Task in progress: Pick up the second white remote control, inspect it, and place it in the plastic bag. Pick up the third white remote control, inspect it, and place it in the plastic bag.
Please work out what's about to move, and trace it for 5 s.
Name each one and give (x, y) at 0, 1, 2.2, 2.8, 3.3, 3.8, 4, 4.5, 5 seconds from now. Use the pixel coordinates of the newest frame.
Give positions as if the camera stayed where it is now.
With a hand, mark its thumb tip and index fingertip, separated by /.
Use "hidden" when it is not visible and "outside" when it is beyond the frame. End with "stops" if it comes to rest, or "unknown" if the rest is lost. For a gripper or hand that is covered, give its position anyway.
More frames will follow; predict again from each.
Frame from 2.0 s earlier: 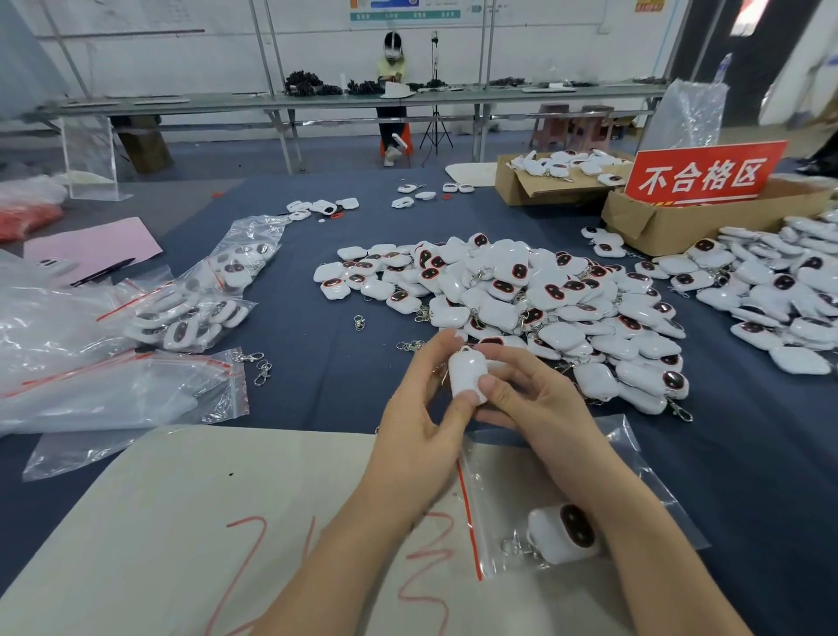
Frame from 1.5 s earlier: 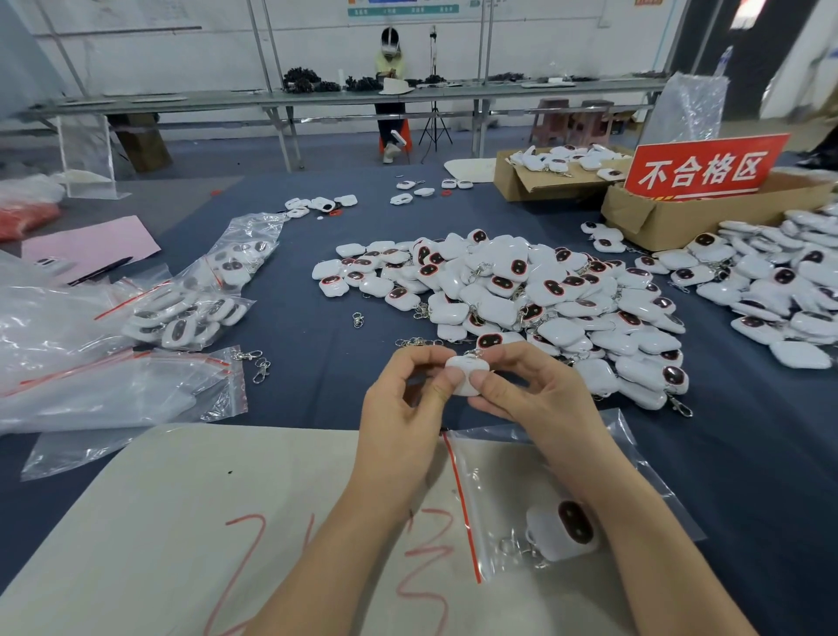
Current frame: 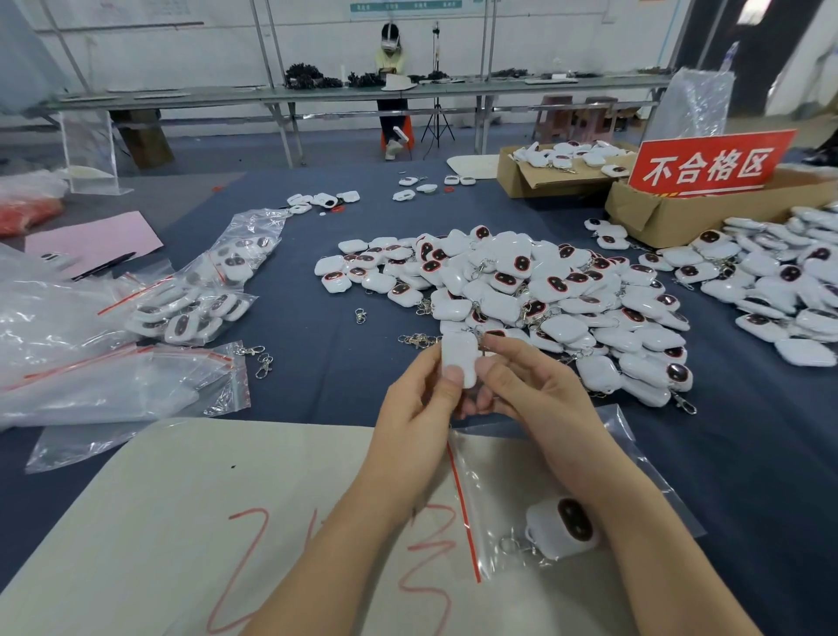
white remote control: (460, 358) (417, 450) (432, 450) (527, 478) stops
white remote control: (494, 337) (494, 337) (494, 337) (494, 337) (494, 337) (494, 356) (472, 370) stops
clear zip bag with red seal: (560, 494) (560, 497) (538, 493) (545, 494) (534, 489) stops
left hand: (457, 363)/(480, 363) (393, 441)/(420, 434) (430, 445)/(441, 420) (498, 475)/(481, 418) (444, 380)/(451, 373) (490, 361)/(482, 349) (468, 371)/(474, 357) (471, 370)/(479, 363) (474, 368)/(487, 355)
right hand: (479, 364)/(471, 337) (441, 438)/(434, 425) (466, 382)/(466, 395) (458, 377)/(464, 395) (526, 339)/(522, 326) (510, 358)/(506, 335) (481, 364)/(475, 347) (483, 369)/(476, 342) (484, 369)/(476, 351)

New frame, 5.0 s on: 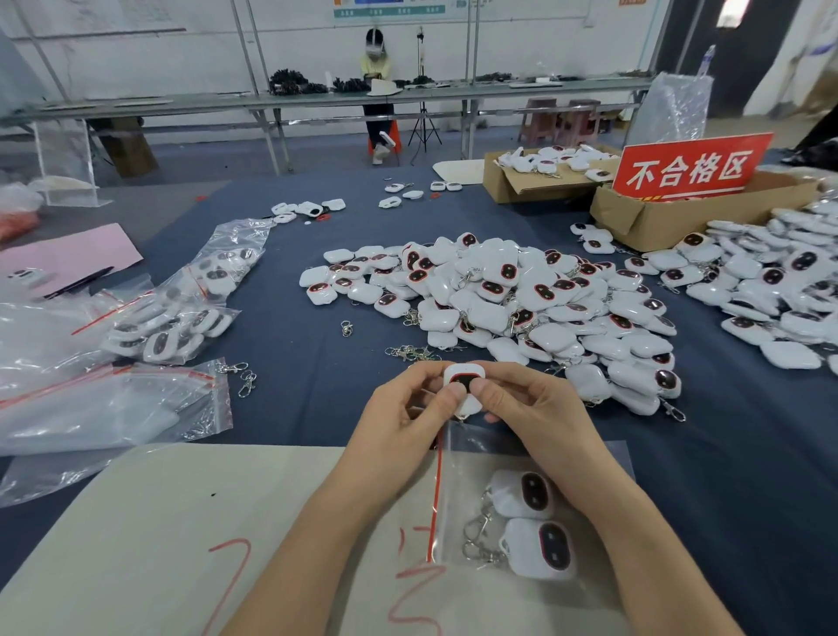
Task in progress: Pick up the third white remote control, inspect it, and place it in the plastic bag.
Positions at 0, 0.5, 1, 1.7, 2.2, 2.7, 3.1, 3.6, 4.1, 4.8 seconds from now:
white remote control: (463, 387) (463, 387) (461, 379) (458, 383) (448, 375) (452, 380) (450, 382) (454, 380) stops
left hand: (462, 383)/(474, 370) (465, 397)/(473, 372) (461, 388)/(465, 370) (457, 389)/(462, 381) (444, 391)/(443, 341) (452, 385)/(451, 376) (446, 388)/(451, 372) (448, 378)/(465, 369) (457, 382)/(456, 353) (452, 384)/(461, 369)
right hand: (471, 384)/(463, 365) (475, 379)/(467, 361) (477, 381)/(467, 353) (468, 386)/(467, 380) (466, 387)/(460, 347) (468, 384)/(461, 370) (472, 382)/(465, 371) (465, 392)/(463, 375) (472, 377)/(466, 368) (477, 373)/(462, 363)

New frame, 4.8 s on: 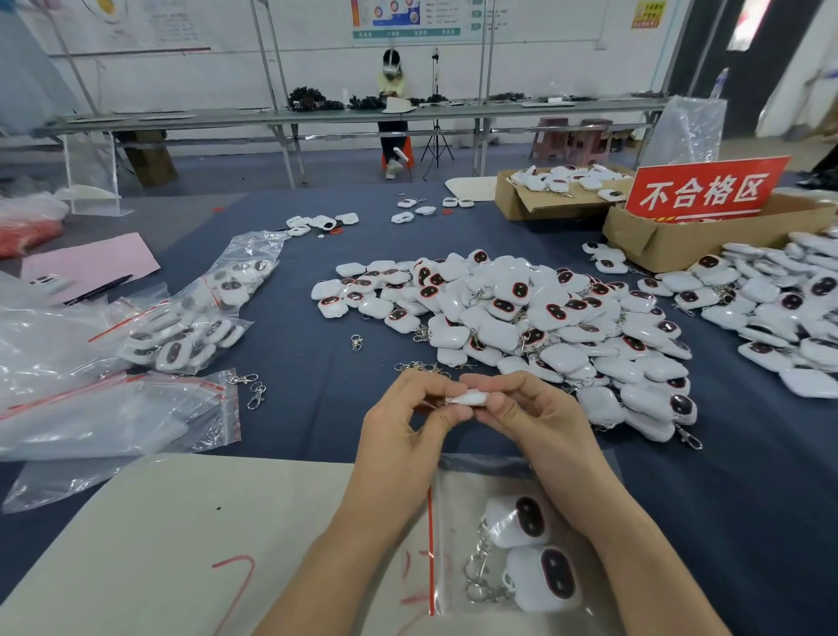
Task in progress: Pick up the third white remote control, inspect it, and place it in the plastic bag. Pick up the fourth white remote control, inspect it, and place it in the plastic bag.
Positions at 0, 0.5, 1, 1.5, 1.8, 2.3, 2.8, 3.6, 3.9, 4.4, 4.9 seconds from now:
white remote control: (467, 397) (467, 388) (459, 386) (465, 386) (464, 391) (466, 399) (466, 405) (458, 488) (481, 477) (511, 490) (511, 490)
clear zip bag with red seal: (526, 534) (526, 534) (526, 534) (526, 534) (526, 534) (526, 534) (526, 534) (528, 524) (543, 514) (528, 508) (528, 508)
left hand: (462, 403)/(472, 389) (455, 396)/(464, 379) (445, 393)/(458, 377) (450, 394)/(455, 370) (440, 381)/(468, 376) (437, 378)/(469, 437) (438, 375)/(461, 442) (437, 483)/(435, 476) (460, 459)/(477, 489) (432, 389)/(442, 375) (456, 350)/(449, 336)
right hand: (488, 394)/(472, 382) (490, 390)/(476, 378) (481, 398)/(477, 371) (491, 383)/(481, 372) (488, 386)/(476, 371) (486, 388)/(493, 402) (484, 379)/(499, 411) (442, 437)/(431, 424) (447, 431)/(433, 416) (484, 387)/(472, 375) (532, 370)/(518, 357)

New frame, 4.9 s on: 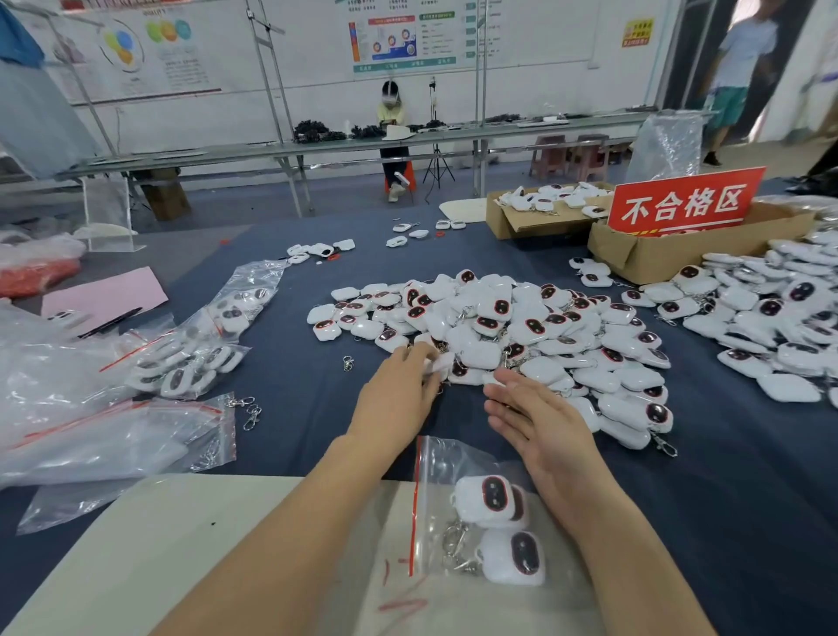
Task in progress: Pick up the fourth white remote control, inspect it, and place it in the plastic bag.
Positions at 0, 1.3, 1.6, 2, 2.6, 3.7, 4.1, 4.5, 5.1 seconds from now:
white remote control: (439, 363) (449, 393) (450, 390) (451, 391) (451, 386) (445, 398) (447, 401) (444, 406) (456, 397)
left hand: (438, 368)/(432, 354) (444, 402)/(462, 388) (448, 396)/(464, 379) (456, 399)/(465, 376) (451, 391)/(445, 370) (444, 397)/(446, 374) (444, 397)/(444, 385) (433, 382)/(451, 387) (443, 382)/(461, 387)
right hand: (507, 384)/(494, 372) (457, 409)/(459, 390) (460, 403)/(459, 383) (462, 395)/(458, 377) (462, 394)/(465, 377) (464, 401)/(464, 381) (463, 407)/(466, 393) (454, 411)/(449, 388) (460, 411)/(464, 400)

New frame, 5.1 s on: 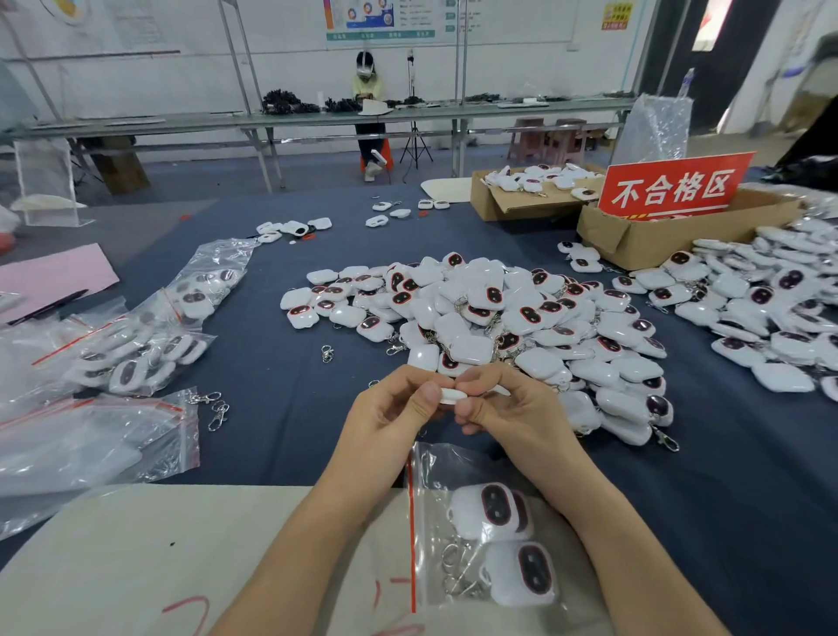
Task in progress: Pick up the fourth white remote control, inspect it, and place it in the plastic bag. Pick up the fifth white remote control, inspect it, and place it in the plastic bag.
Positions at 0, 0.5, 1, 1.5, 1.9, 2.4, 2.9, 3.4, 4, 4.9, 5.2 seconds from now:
white remote control: (453, 395) (442, 397) (385, 418) (431, 472) (482, 488) (491, 489) stops
white remote control: (423, 358) (423, 358) (423, 358) (423, 358) (423, 358) (423, 358) (423, 358) (427, 358) (452, 389) stops
left hand: (439, 378)/(459, 383) (426, 375)/(456, 384) (366, 414)/(382, 393) (413, 475)/(418, 451) (436, 482)/(450, 498) (441, 478)/(464, 518) (432, 400)/(424, 371) (408, 350)/(421, 347) (441, 381)/(457, 369) (442, 392)/(459, 380) (447, 389)/(462, 375)
right hand: (456, 409)/(460, 396) (456, 390)/(457, 402) (453, 384)/(440, 400) (423, 432)/(422, 441) (424, 431)/(423, 439) (419, 436)/(421, 455) (497, 368)/(488, 361) (482, 368)/(474, 360) (466, 386)/(457, 358) (460, 396)/(456, 375) (460, 394)/(460, 374)

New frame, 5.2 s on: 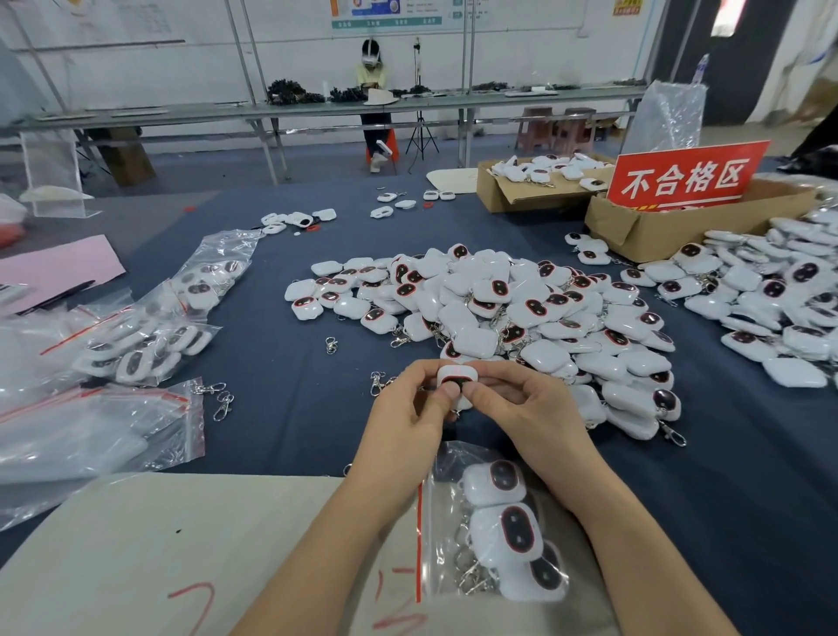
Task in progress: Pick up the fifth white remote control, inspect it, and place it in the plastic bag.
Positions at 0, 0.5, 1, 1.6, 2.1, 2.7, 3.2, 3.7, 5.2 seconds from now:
left hand: (451, 382)/(466, 367) (455, 392)/(465, 358) (452, 391)/(467, 354) (475, 384)/(478, 368) (468, 386)/(472, 367) (456, 377)/(458, 353) (452, 383)/(457, 363) (437, 370)/(464, 362) (456, 377)/(458, 371)
right hand: (464, 386)/(464, 367) (466, 382)/(463, 361) (466, 385)/(463, 367) (474, 381)/(468, 365) (472, 388)/(471, 380) (469, 380)/(470, 362) (475, 390)/(474, 369) (462, 390)/(454, 362) (468, 382)/(483, 357)

